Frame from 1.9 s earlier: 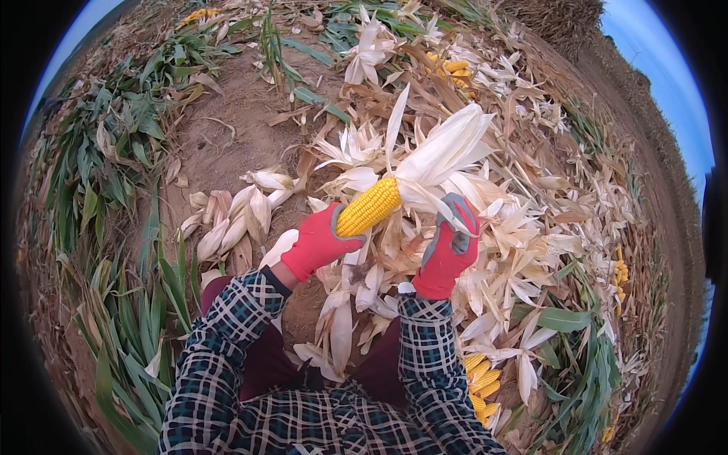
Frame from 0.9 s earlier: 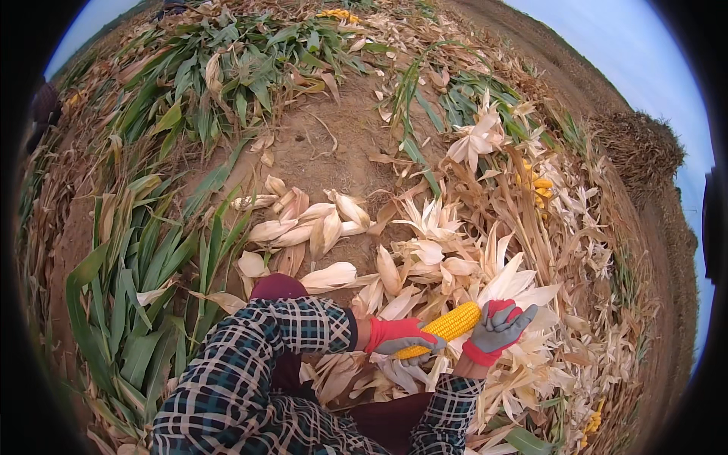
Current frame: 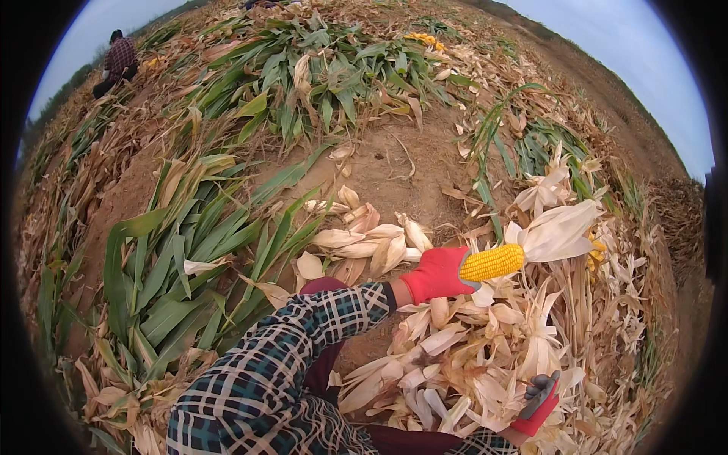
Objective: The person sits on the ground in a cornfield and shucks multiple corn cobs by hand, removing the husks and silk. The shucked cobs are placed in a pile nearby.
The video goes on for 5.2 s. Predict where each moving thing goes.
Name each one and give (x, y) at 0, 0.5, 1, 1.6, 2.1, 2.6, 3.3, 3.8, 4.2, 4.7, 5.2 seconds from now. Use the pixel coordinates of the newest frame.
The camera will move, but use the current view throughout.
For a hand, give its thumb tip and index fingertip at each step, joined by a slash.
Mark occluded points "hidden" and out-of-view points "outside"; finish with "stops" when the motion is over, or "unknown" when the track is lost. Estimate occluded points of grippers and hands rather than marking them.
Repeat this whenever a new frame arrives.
yellow corn cob: (487, 265) (499, 286) (471, 315) (462, 334) (454, 340) (447, 347) (463, 354) (446, 300) (474, 316) (470, 318) (460, 340)
left hand: (473, 289)/(468, 259) (500, 300)/(501, 303) (493, 309)/(494, 292) (489, 328)/(492, 319) (480, 349)/(483, 336) (464, 362)/(462, 343) (451, 370)/(480, 346) (470, 299)/(469, 287) (493, 297)/(497, 305) (495, 309)/(497, 293) (489, 345)/(497, 333)
right hand: (559, 375)/(540, 380) (483, 344)/(485, 326) (442, 341)/(462, 332) (476, 341)/(511, 331) (488, 343)/(520, 331) (481, 337)/(486, 334) (541, 358)/(522, 381) (577, 416)/(576, 399) (468, 346)/(462, 333) (473, 338)/(496, 326) (488, 350)/(509, 334)

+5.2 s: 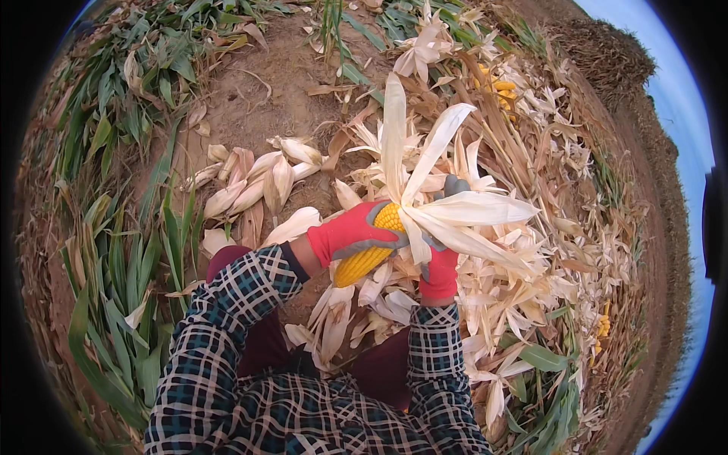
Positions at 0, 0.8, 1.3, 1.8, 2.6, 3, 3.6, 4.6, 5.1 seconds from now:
yellow corn cob: (369, 245) (382, 265) (386, 251) (384, 286) (366, 224) (361, 204) (390, 202) (391, 192) (397, 241)
left hand: (404, 237)/(410, 217) (409, 265)/(400, 225) (413, 259)/(415, 210) (422, 283)/(424, 263) (390, 187)/(407, 175) (364, 149)/(387, 149) (404, 187)/(399, 177) (407, 219)/(395, 173) (412, 264)/(411, 225)
right hand: (410, 240)/(429, 211) (457, 212)/(435, 209) (447, 217)/(420, 213) (497, 226)/(479, 254) (535, 240)/(516, 225) (413, 226)/(377, 230) (380, 235)/(399, 224) (418, 224)/(430, 189) (475, 211)/(448, 203)

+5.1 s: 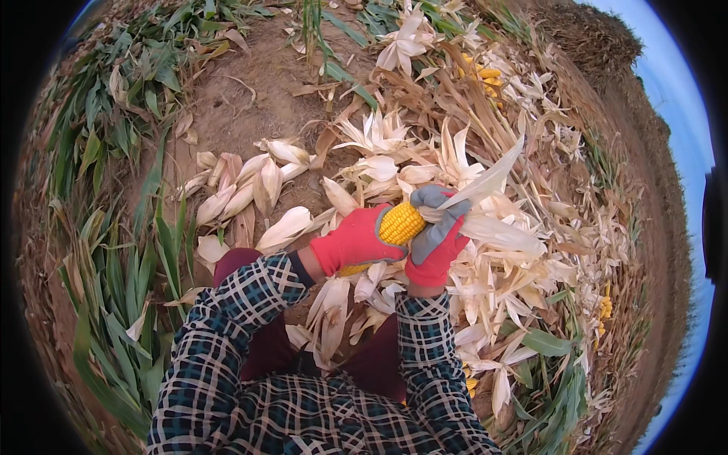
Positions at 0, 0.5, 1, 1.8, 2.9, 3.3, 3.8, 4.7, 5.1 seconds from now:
yellow corn cob: (387, 234) (395, 283) (373, 205) (424, 382) hidden hidden hidden hidden hidden
corn ear with pale husk: (284, 230) (284, 230) (284, 230) (284, 230) (284, 230) (293, 227) (319, 182) (406, 237) (461, 232)
left hand: (403, 256)/(400, 218) (402, 288)/(429, 288) (358, 183)/(368, 184) (308, 141)/(332, 150) (269, 269)/(254, 245) (289, 254)/(278, 235) (304, 216)/(300, 169) (385, 206)/(401, 188) (377, 171)/(352, 138)
right hand: (461, 199)/(434, 193) (511, 213)/(502, 211) (375, 227)/(354, 220) (442, 386)/(431, 376) (372, 293)/(368, 281) (369, 302)/(369, 283) (406, 242)/(378, 243) (451, 224)/(414, 211) (488, 225)/(461, 206)

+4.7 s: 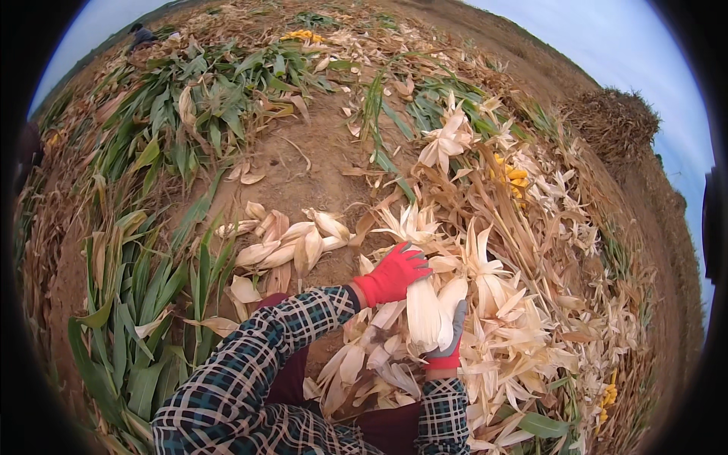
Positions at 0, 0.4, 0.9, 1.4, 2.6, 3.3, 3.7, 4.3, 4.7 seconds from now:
corn ear with pale husk: (428, 312) (473, 313) (460, 288) (440, 295) (437, 289) (376, 231) (391, 235) (412, 277) (420, 283)
left hand: (413, 285)/(429, 273) (411, 257)/(395, 226) (435, 325)/(442, 300) (404, 316)/(416, 276) (430, 308)/(438, 293) (392, 228)/(390, 218) (401, 245)/(394, 212) (421, 259)/(417, 233) (414, 252)/(420, 245)
right hand: (465, 305)/(437, 292) (496, 308)/(476, 292) (471, 295)/(471, 283) (489, 292)/(483, 285) (485, 298)/(482, 288) (346, 339)/(352, 337) (396, 315)/(407, 299) (381, 307)/(411, 292) (377, 312)/(408, 299)

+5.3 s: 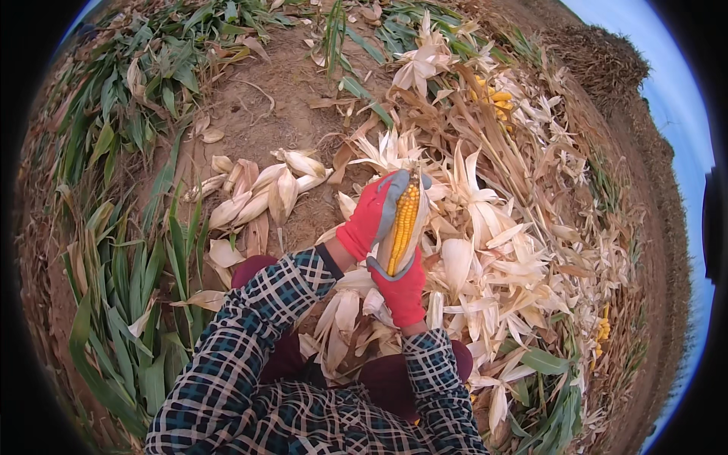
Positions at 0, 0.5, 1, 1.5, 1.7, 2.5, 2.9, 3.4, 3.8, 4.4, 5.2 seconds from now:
corn ear with pale husk: (403, 224) (399, 227) (411, 225) (443, 224) (449, 226) (511, 267) (513, 263) (467, 242) (463, 245) (452, 257) (455, 251)
left hand: (399, 178)/(417, 183) (386, 171)/(396, 188) (403, 184)/(407, 175) (400, 245)/(398, 232) (401, 252)/(404, 237) (344, 286)/(346, 282) (393, 208)/(390, 173) (430, 270)/(426, 221) (422, 286)/(428, 255) (409, 293)/(415, 264) (403, 303)/(419, 287)
right hand: (369, 261)/(405, 238) (363, 264)/(397, 240) (382, 263)/(411, 239) (398, 260)/(422, 237) (418, 263)/(424, 241) (524, 259)/(530, 251) (507, 251)/(534, 256) (472, 232)/(481, 226) (504, 237)/(497, 211) (518, 247)/(505, 237) (526, 251)/(503, 218)

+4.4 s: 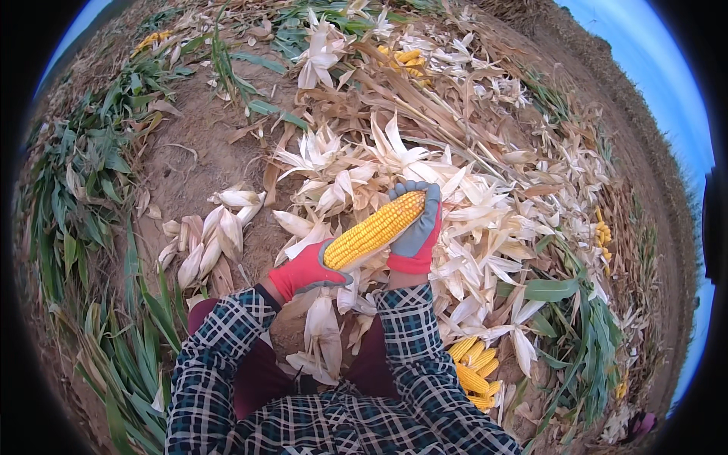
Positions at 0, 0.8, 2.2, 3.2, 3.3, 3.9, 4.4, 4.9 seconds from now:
corn ear with pale husk: (374, 230) (370, 223) (242, 135) (340, 251) (332, 263) (321, 252) (358, 215) (307, 213)
left hand: (349, 281)/(349, 250) (342, 293)/(358, 271) (261, 193)/(281, 185) (301, 216)/(310, 200) (304, 219)/(311, 208) (273, 190)/(267, 171) (324, 216)/(315, 205) (317, 212)/(315, 198)
right hand: (438, 191)/(419, 188) (443, 193)/(409, 170) (371, 205)/(377, 208) (352, 268)/(346, 247) (331, 284)/(328, 266) (333, 258)/(318, 265) (349, 220)/(352, 216) (313, 228)/(327, 203)

